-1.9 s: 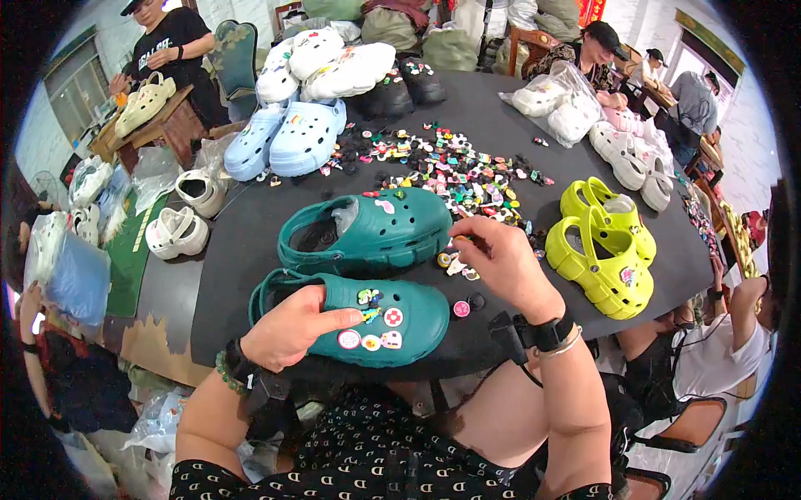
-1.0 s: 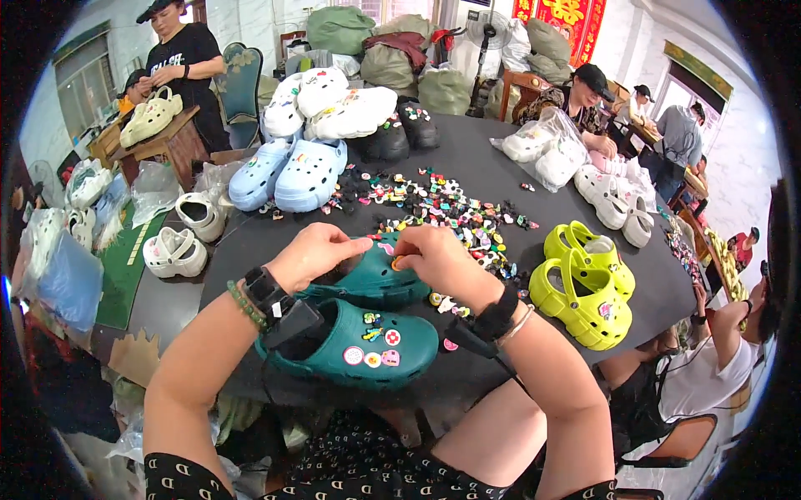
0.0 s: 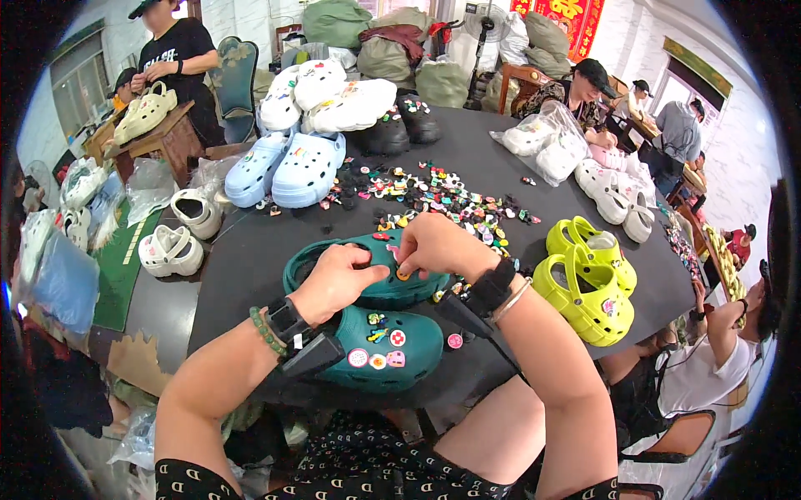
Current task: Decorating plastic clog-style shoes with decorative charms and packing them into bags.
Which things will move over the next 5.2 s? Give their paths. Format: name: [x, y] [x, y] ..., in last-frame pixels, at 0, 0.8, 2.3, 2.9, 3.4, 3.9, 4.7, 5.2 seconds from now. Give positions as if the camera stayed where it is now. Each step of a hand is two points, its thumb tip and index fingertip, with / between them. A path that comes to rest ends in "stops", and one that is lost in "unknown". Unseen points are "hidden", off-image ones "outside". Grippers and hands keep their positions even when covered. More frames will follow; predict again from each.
round orange charm: [403, 274] [401, 280] [400, 288] stops
left hand: [388, 274]/[364, 282] [388, 285]/[358, 287] [397, 269]/[398, 268] [389, 265]/[393, 271] [387, 264]/[386, 267] [387, 261]/[391, 268] [385, 284]/[376, 284] [379, 278]/[380, 281]
right hand: [407, 273]/[409, 265] [403, 285]/[395, 221] [407, 288]/[404, 223] [399, 292]/[400, 231] [404, 290]/[409, 228] stops

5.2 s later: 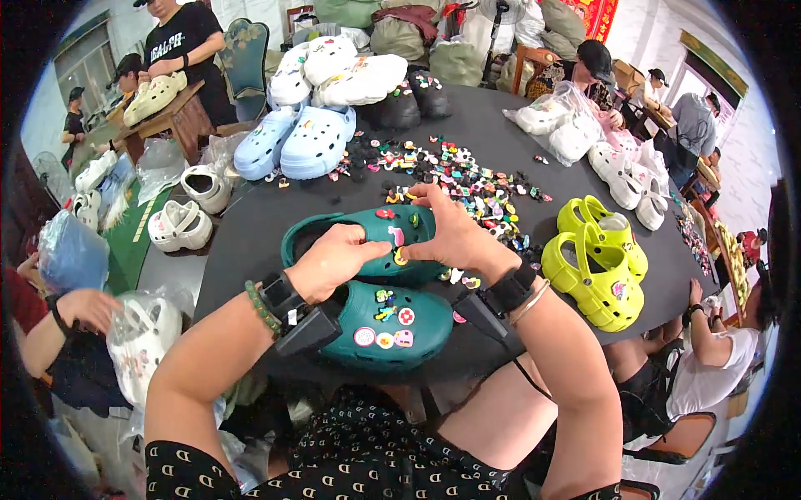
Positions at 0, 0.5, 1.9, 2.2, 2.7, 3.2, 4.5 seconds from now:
teal clog with round white and pink charms: [380, 325] [380, 325] [380, 325] [380, 325] [380, 325] [380, 325] [249, 283]
teal clog with red and pink charms: [372, 244] [368, 244] [374, 242] [376, 247] [358, 234] [355, 229] [229, 226]
round orange charm: [400, 257] [398, 256] [399, 258] [397, 261] [380, 255] [353, 232] [277, 220]
left hand: [385, 248]/[387, 251] [388, 247]/[389, 253] [399, 249]/[401, 245] [396, 250]/[395, 248] [384, 243]/[387, 242] [329, 237]/[325, 233] [218, 280]/[209, 268]
right hand: [406, 258]/[416, 193] [403, 256]/[410, 198] [405, 261]/[414, 204] [400, 261]/[415, 205] [384, 254]/[401, 200] [489, 287]/[493, 261] [568, 327]/[564, 318]

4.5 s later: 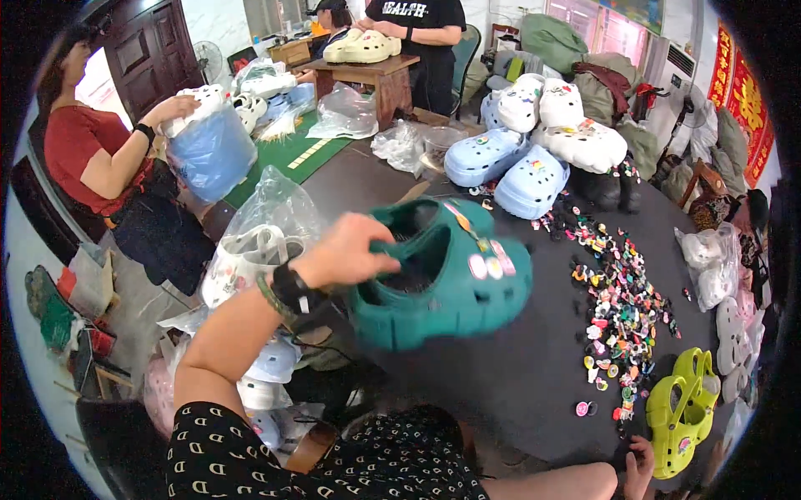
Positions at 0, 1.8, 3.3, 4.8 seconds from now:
teal clog with round white and pink charms: [438, 294] hidden [364, 177] [364, 177]
teal clog with red and pink charms: [432, 222] hidden [331, 187] [331, 187]
white clog with black lettering charm: [230, 270] [379, 201] [488, 365] [525, 347]
white clog with gray and red charms: [269, 254] [401, 122] [537, 306] [581, 303]
clear plastic bag: [260, 237] [428, 185] [525, 360] [357, 209]
left hand: [393, 267]/[387, 249] [345, 110]/[349, 98] [447, 306]/[456, 277] [226, 180]/[237, 167]
right hand: [631, 454]/[633, 445] [617, 453]/[623, 443] [532, 342]/[531, 317] [559, 362]/[569, 338]

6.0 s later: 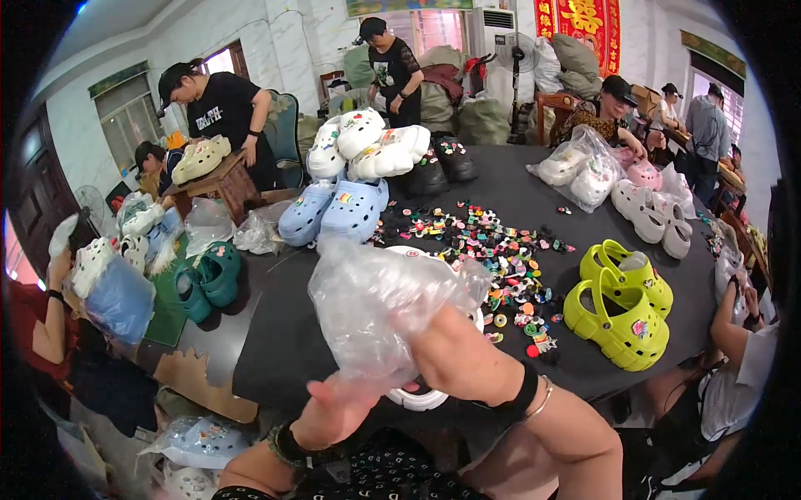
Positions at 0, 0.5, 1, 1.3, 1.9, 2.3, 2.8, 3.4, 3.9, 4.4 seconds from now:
white clog with black lettering charm: [416, 390] [416, 390] [416, 390] [416, 390] [416, 390] [416, 390] [416, 390] [383, 346] [375, 340] [375, 343]
clear plastic bag: [382, 306] [336, 303] [306, 331] [317, 392] [380, 332] [331, 315] [383, 299] [402, 355] hidden hidden
left hand: [329, 379]/[397, 354] [307, 333]/[315, 314] [269, 346]/[272, 327] [305, 355]/[317, 337] [346, 381]/[329, 351] [311, 351]/[286, 323] [368, 391]/[377, 343] [365, 339]/[350, 313] [391, 356]/[360, 311] [396, 359]/[349, 307]
right hand: [410, 352]/[397, 322] [381, 398]/[347, 372] [386, 362]/[372, 325] [379, 399]/[363, 380] [409, 348]/[406, 322] [356, 402]/[360, 322] [420, 337]/[407, 288] [436, 351]/[422, 348] [407, 323]/[403, 312] [396, 317]/[377, 299]

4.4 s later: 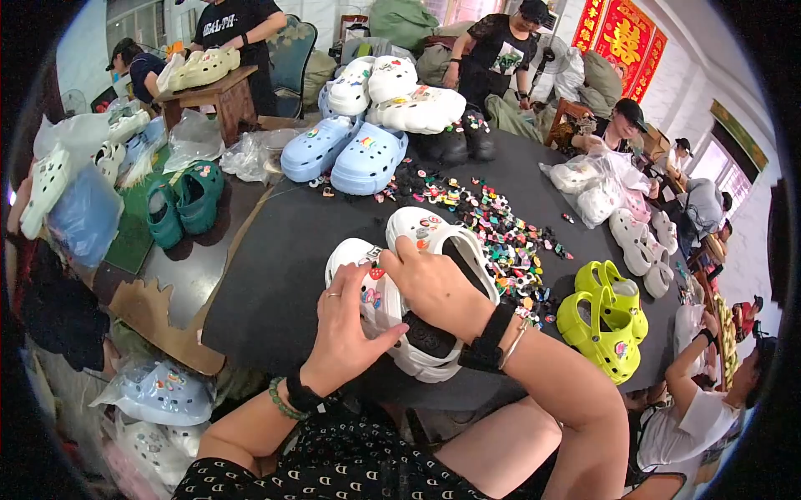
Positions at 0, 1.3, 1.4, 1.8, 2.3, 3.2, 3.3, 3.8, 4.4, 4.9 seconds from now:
white clog with black lettering charm: [386, 310] [340, 271] [356, 273] stops
white clog with gray and red charms: [442, 250] [379, 315] [381, 316] [388, 312] [389, 312] [389, 314] stops
clear plastic bag: hidden [327, 255] [350, 258] stops
left hand: [403, 330]/[362, 265] [300, 252]/[339, 227] [303, 252]/[339, 221] [346, 282]/[360, 287] [392, 283]/[405, 274] [397, 327]/[400, 293] [398, 328]/[401, 294] [402, 332]/[407, 300] [405, 339]/[408, 309] [402, 340]/[403, 309]
right hand: [409, 285]/[394, 262] [355, 409]/[364, 365] [370, 413]/[367, 372] [512, 325]/[516, 313] [505, 331]/[511, 322] [483, 306]/[490, 300] [486, 308]/[492, 300] [477, 290]/[478, 286] [477, 291]/[478, 281] [502, 275]/[506, 264]

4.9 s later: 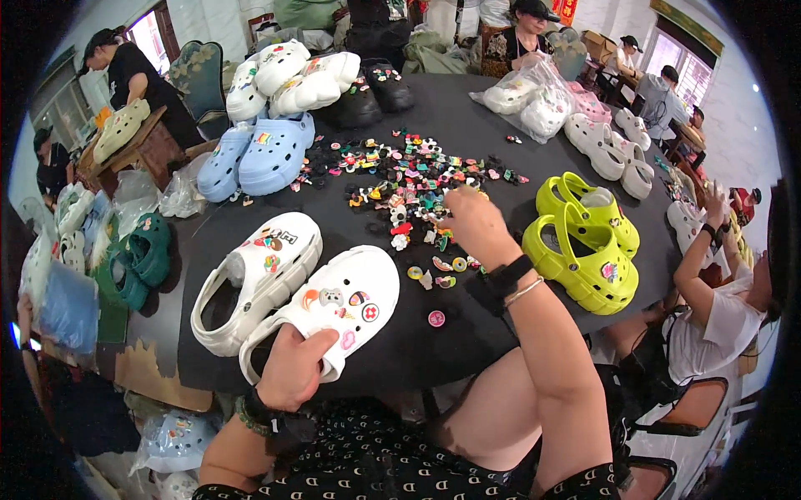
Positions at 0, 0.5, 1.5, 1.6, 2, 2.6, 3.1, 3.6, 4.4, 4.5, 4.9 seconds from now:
white clog with gray and red charms: [329, 310] [329, 310] [329, 310] [330, 310] [331, 311] [330, 311] [327, 325] [325, 327] [331, 340] [328, 341] [325, 316]
small white and pink charm: hidden hidden [434, 214] [446, 210] [439, 211] [396, 243] [368, 296] [366, 309] [388, 328] [390, 326] [357, 288]
left hand: [335, 332]/[334, 297] [333, 334]/[335, 302] [339, 334]/[337, 297] [337, 334]/[336, 297] [336, 335]/[332, 298] [341, 333]/[341, 300] [362, 357]/[368, 341] [366, 357]/[370, 342] [382, 384]/[388, 360] [382, 383]/[387, 359] [346, 335]/[350, 320]
right hand: [445, 225]/[446, 212] [420, 244]/[416, 232] [434, 217]/[430, 209] [451, 212]/[446, 205] [444, 215]/[436, 200] [408, 251]/[397, 238] [374, 295]/[372, 287] [372, 306]/[380, 299] [395, 317]/[371, 276] [394, 320]/[367, 280] [367, 288]/[362, 253]

